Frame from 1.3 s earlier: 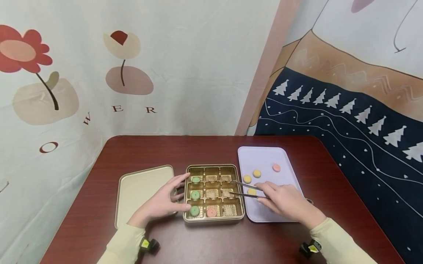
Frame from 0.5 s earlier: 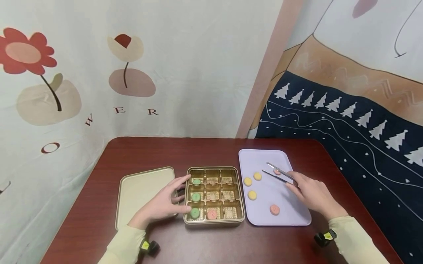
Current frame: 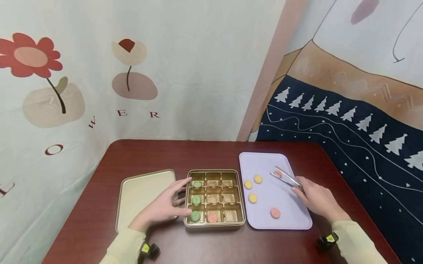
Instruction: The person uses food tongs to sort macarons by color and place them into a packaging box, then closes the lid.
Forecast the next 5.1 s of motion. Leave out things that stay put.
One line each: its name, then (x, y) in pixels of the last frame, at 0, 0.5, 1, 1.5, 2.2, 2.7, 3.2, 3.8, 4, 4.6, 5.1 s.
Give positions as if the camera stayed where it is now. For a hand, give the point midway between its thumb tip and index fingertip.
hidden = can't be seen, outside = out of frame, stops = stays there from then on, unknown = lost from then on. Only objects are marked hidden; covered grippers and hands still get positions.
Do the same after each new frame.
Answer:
metal food tongs: (291, 181) (291, 181) (292, 181) (292, 182) (292, 182) (292, 183) (291, 179) (286, 174) (279, 175) (249, 185) (239, 192)
pink macaron: (278, 174) (278, 174) (278, 174) (278, 174) (277, 174) (277, 174) (276, 170) (269, 165) (262, 167) (228, 180) (216, 190)
right hand: (289, 185) (289, 186) (290, 186) (289, 187) (289, 188) (289, 187) (289, 184) (283, 179) (276, 180) (244, 188) (233, 194)

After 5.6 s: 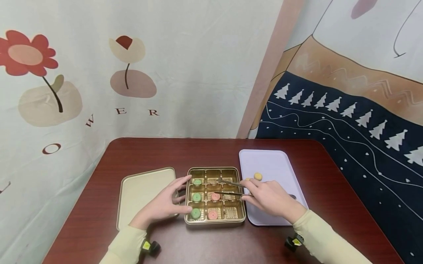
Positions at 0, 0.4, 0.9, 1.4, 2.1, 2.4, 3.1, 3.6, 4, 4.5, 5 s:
metal food tongs: (240, 189) (242, 189) (249, 189) (267, 190) (282, 197) (290, 201) (296, 212) (296, 209) (295, 208) (292, 199) (289, 186)
pink macaron: (275, 210) (275, 210) (275, 210) (275, 210) (275, 210) (275, 210) (275, 210) (274, 205) (273, 204) (271, 194) (267, 180)
right hand: (235, 191) (238, 191) (246, 191) (263, 193) (280, 201) (286, 204) (293, 216) (292, 214) (292, 213) (289, 204) (286, 190)

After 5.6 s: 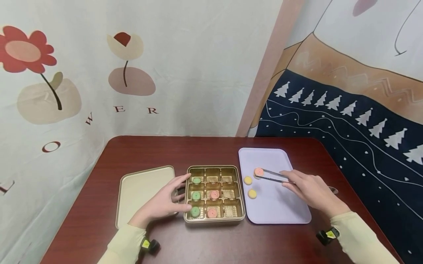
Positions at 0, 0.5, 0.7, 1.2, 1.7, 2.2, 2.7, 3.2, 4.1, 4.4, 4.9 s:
metal food tongs: (279, 177) (254, 171) (245, 172) (234, 173) (236, 172) (246, 173) (264, 174) (273, 177) (275, 180) stops
pink macaron: (259, 172) (234, 168) (225, 169) (213, 176) (214, 179) stops
right hand: (276, 182) (250, 174) (241, 173) (230, 174) (232, 173) (244, 175) (261, 177) (271, 181) stops

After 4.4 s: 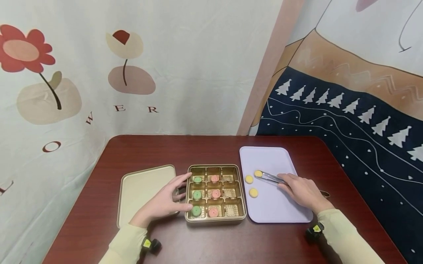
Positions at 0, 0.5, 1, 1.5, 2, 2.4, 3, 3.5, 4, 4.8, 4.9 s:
metal food tongs: (276, 179) (276, 179) (276, 176) (272, 173) (260, 190) (257, 205) (256, 204) (256, 204) (262, 199) (279, 189) (279, 190)
yellow macaron: (258, 174) (258, 173) (258, 170) (254, 167) (239, 186) (234, 203) (233, 209) stops
right hand: (272, 182) (272, 182) (272, 179) (268, 177) (257, 193) (252, 205) (253, 206) (253, 206) (259, 203) (277, 192) (276, 193)

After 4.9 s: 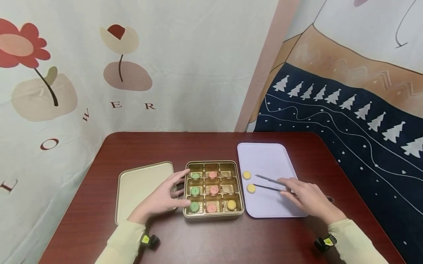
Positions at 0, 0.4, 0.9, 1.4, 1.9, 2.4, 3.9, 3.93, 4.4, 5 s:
metal food tongs: (276, 186) (272, 191) (271, 192) (270, 191) (270, 191) (275, 178) (252, 184) stops
yellow macaron: (251, 188) (251, 188) (251, 189) (251, 187) (251, 187) (255, 172) (229, 182) (229, 182) (229, 188) (228, 189)
right hand: (273, 189) (269, 194) (267, 195) (267, 195) (267, 195) (272, 182) (246, 186) stops

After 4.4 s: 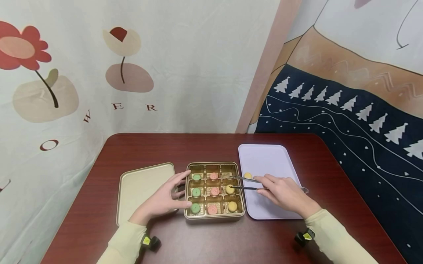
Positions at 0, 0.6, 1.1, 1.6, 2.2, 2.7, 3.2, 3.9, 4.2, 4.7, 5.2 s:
metal food tongs: (253, 184) (254, 184) (260, 178) (267, 176) (267, 180) (266, 179) (266, 179) (268, 173) (266, 170) (252, 172) (250, 172)
yellow macaron: (248, 176) (248, 176) (248, 176) (248, 176) (248, 176) (248, 176) (248, 176) (249, 168) (247, 165) (232, 168) (227, 175)
right hand: (250, 186) (250, 187) (257, 181) (263, 180) (264, 183) (262, 183) (262, 183) (264, 176) (262, 174) (248, 174) (247, 174)

